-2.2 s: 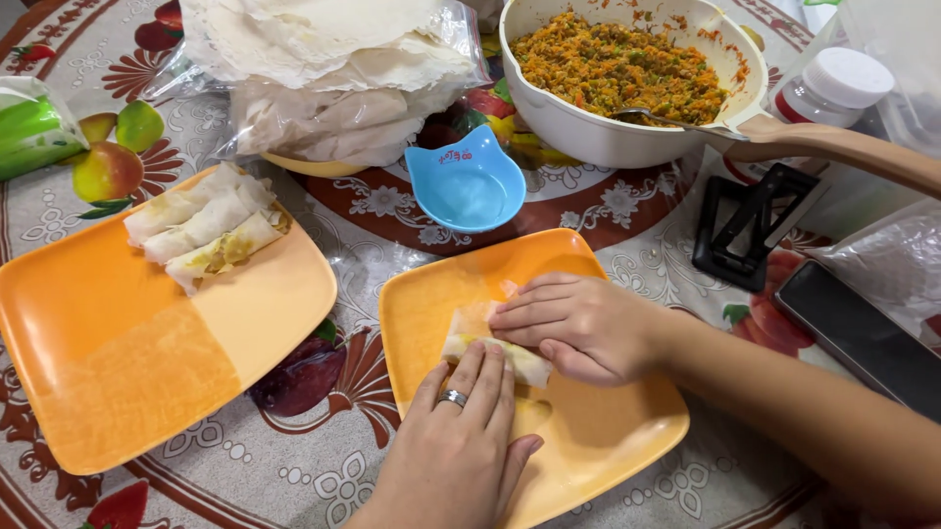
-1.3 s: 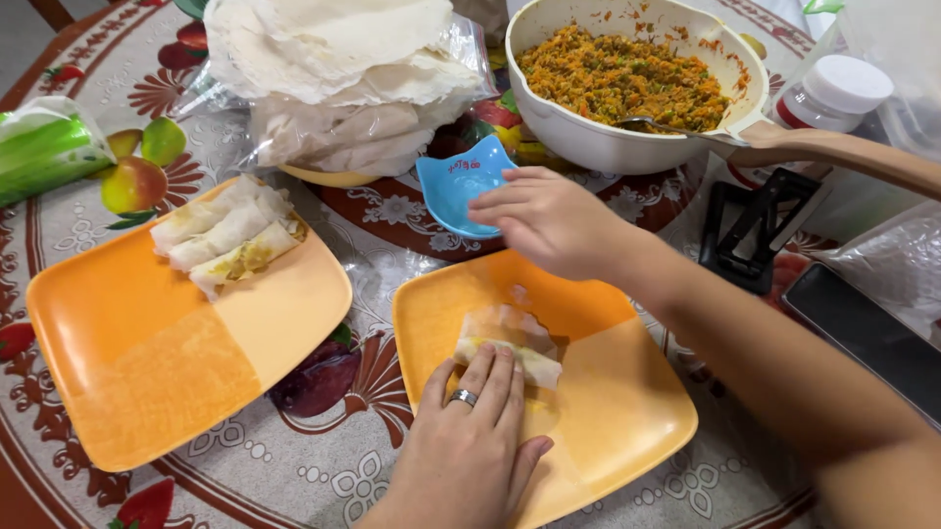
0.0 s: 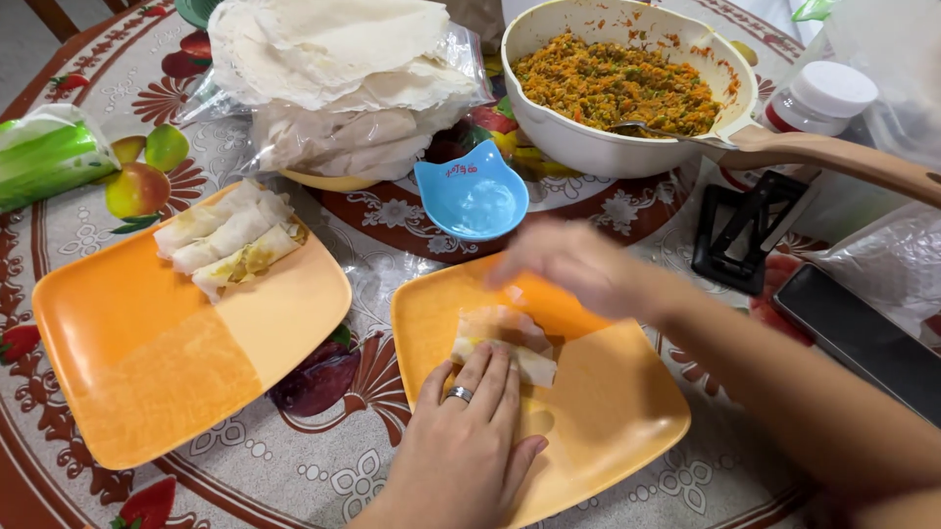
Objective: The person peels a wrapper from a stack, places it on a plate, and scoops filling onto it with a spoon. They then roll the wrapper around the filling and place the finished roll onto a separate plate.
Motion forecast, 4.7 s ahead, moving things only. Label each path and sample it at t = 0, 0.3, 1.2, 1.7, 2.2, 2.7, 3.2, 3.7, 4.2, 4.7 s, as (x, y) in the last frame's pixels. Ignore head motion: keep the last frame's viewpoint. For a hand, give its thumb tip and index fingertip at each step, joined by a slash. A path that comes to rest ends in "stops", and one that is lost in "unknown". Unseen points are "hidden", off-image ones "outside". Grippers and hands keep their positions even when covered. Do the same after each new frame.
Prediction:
filled spring roll: (506, 356) (503, 353) (502, 353) (517, 363) (511, 379) (512, 373) (498, 371) (501, 365) (498, 352) (493, 337)
left hand: (538, 449)/(509, 368) (538, 444)/(507, 365) (536, 442)/(508, 362) (481, 391)/(504, 354) (482, 410)/(484, 380) (485, 390)/(482, 371) (478, 363)/(478, 362) (480, 385)/(481, 362) (478, 369)/(473, 352) (469, 332)/(465, 316)
right hand: (525, 255)/(495, 260) (535, 314)/(492, 300) (577, 350)/(528, 319) (555, 386)/(527, 347) (556, 391)/(536, 371) (545, 368)/(540, 357) (537, 385)/(509, 361) (522, 380)/(511, 352) (525, 360)/(517, 337) (517, 329)/(506, 317)

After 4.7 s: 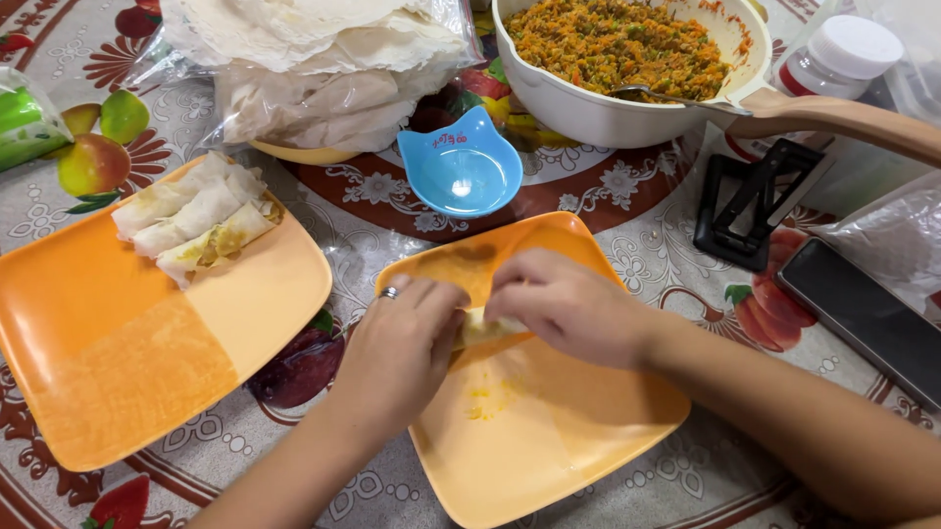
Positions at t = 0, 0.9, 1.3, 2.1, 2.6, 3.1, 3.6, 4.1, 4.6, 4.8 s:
filled spring roll: (482, 326) (492, 357) (493, 360) (482, 363) (494, 259) (455, 312) (472, 399) (493, 432) (510, 436) (507, 439)
left hand: (457, 321)/(453, 305) (473, 387)/(463, 363) (473, 390)/(464, 363) (456, 360)/(430, 322) (423, 316)/(399, 289) (412, 309)/(396, 288) (414, 310)/(398, 295) (422, 320)/(405, 305) (494, 478)/(502, 433) (488, 475)/(485, 440)
right hand: (508, 317)/(496, 305) (521, 374)/(500, 347) (521, 376)/(500, 351) (505, 380)/(472, 343) (504, 281)/(498, 245) (479, 327)/(460, 296) (505, 411)/(472, 386) (534, 446)/(499, 419) (546, 465)/(509, 417) (539, 457)/(510, 422)

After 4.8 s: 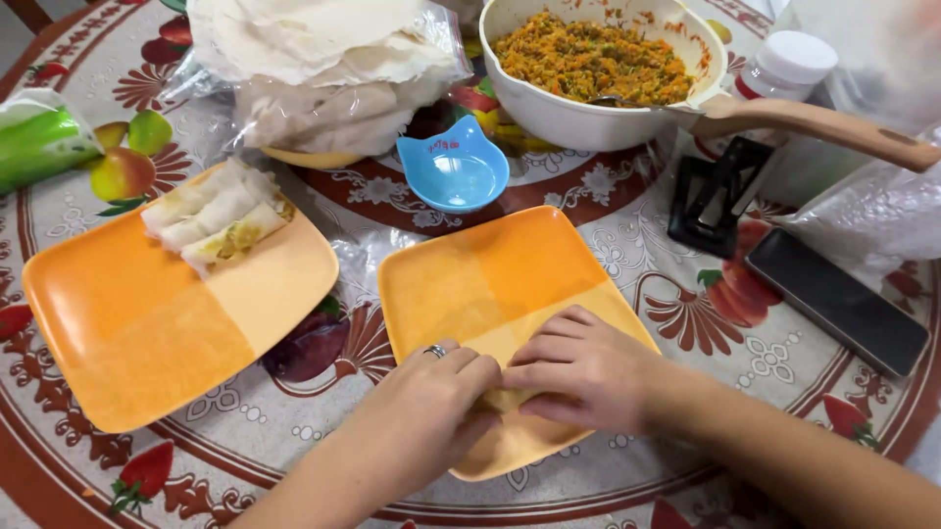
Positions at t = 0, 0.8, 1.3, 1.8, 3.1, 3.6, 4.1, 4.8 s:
filled spring roll: (503, 397) (491, 361) (274, 249) (249, 254) (276, 231) (268, 231) (255, 244) (255, 244)
thin white wrapper sheet: hidden hidden hidden (306, 24) (319, 16) outside (515, 296) (498, 332)
left hand: (486, 428)/(483, 395) (383, 296)/(370, 272) (99, 181)/(89, 183) (256, 279)/(226, 255) (299, 234)/(279, 218) (294, 224)/(274, 209) (464, 263)/(466, 232) (482, 351)/(464, 295)
right hand: (532, 415)/(505, 382) (518, 371)/(500, 347) (297, 258)/(294, 238) (281, 257)/(258, 241) outside outside (544, 198)/(504, 159) (528, 314)/(506, 302)

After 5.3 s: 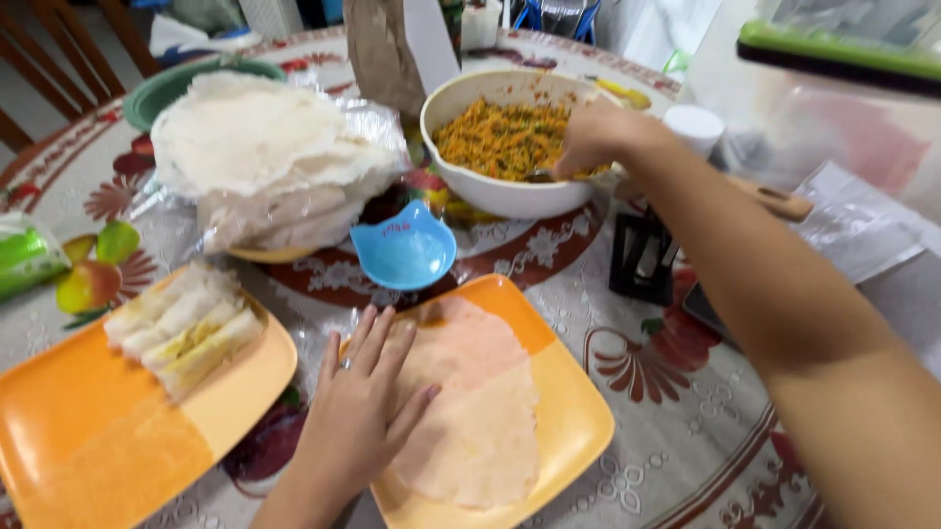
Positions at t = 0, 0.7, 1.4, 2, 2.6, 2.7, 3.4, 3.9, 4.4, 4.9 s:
thin white wrapper sheet: (463, 404) (458, 377) (459, 374) (461, 375) (458, 379) (457, 384) (452, 396) stops
metal spoon: (559, 175) (587, 117) (531, 140) (584, 134) (547, 125) (557, 113) (534, 156) (545, 142) (539, 136) (535, 138)
left hand: (432, 391)/(408, 325) (436, 394)/(413, 331) (433, 396)/(411, 333) (430, 394)/(411, 331) (425, 390)/(406, 328) (423, 387)/(404, 326) (417, 384)/(400, 322) stops
right hand: (561, 172)/(575, 158) (607, 117)/(608, 110) (556, 135)/(532, 135) (604, 124)/(602, 119) (581, 125)/(561, 125) (582, 111)/(572, 115) (553, 154)/(537, 153) (566, 141)/(559, 146) (573, 139)/(560, 137) (561, 137)/(549, 136)

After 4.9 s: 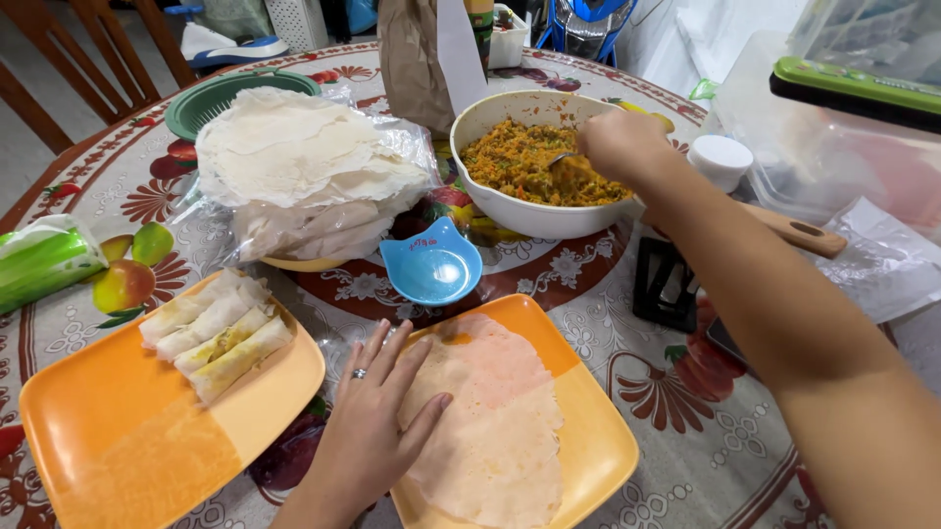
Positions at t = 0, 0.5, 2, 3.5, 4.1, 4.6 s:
metal spoon: (566, 157) (530, 137) (564, 177) (571, 245) (544, 460) (540, 463)
left hand: (443, 401)/(424, 340) (445, 402)/(427, 344) (446, 406)/(431, 352) (400, 366)/(388, 321) (476, 480)/(443, 381) (498, 507)/(455, 394)
right hand: (592, 157)/(579, 155) (556, 137)/(553, 139) (579, 172)/(573, 175) (617, 254)/(608, 244) (604, 473)/(576, 448) (617, 466)/(578, 444)

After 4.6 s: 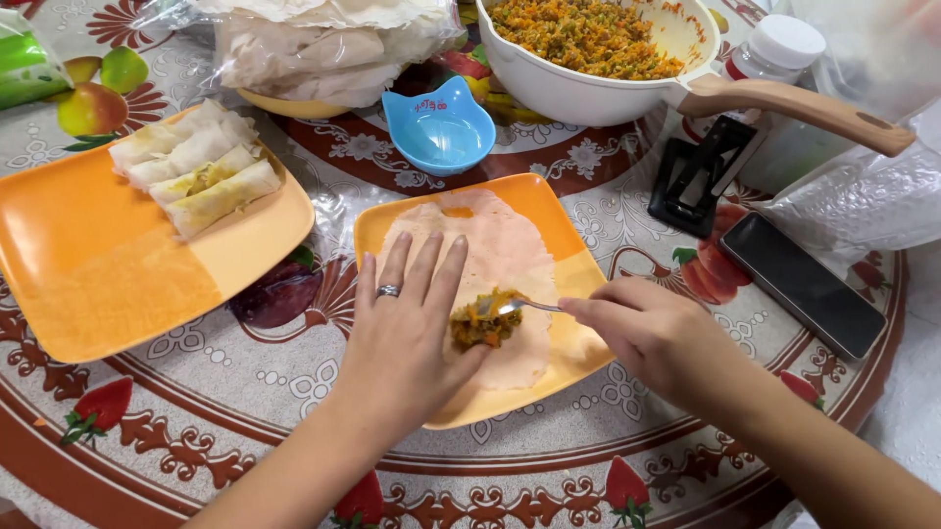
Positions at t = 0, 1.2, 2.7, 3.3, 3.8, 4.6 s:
thin white wrapper sheet: (478, 282) (479, 282) (478, 292) (466, 276) (471, 275) (462, 269)
metal spoon: (535, 306) (544, 286) (621, 35) (635, 66) stops
left hand: (485, 355)/(455, 243) (484, 359)/(460, 244) (475, 335)/(461, 325) (472, 375)/(448, 353) (474, 351)/(454, 322) (482, 374)/(471, 366)
right hand: (607, 325)/(572, 301) (611, 310)/(585, 296) (678, 47)/(656, 35) (583, 177)/(562, 161) (517, 345)/(490, 304) (544, 338)/(533, 327)

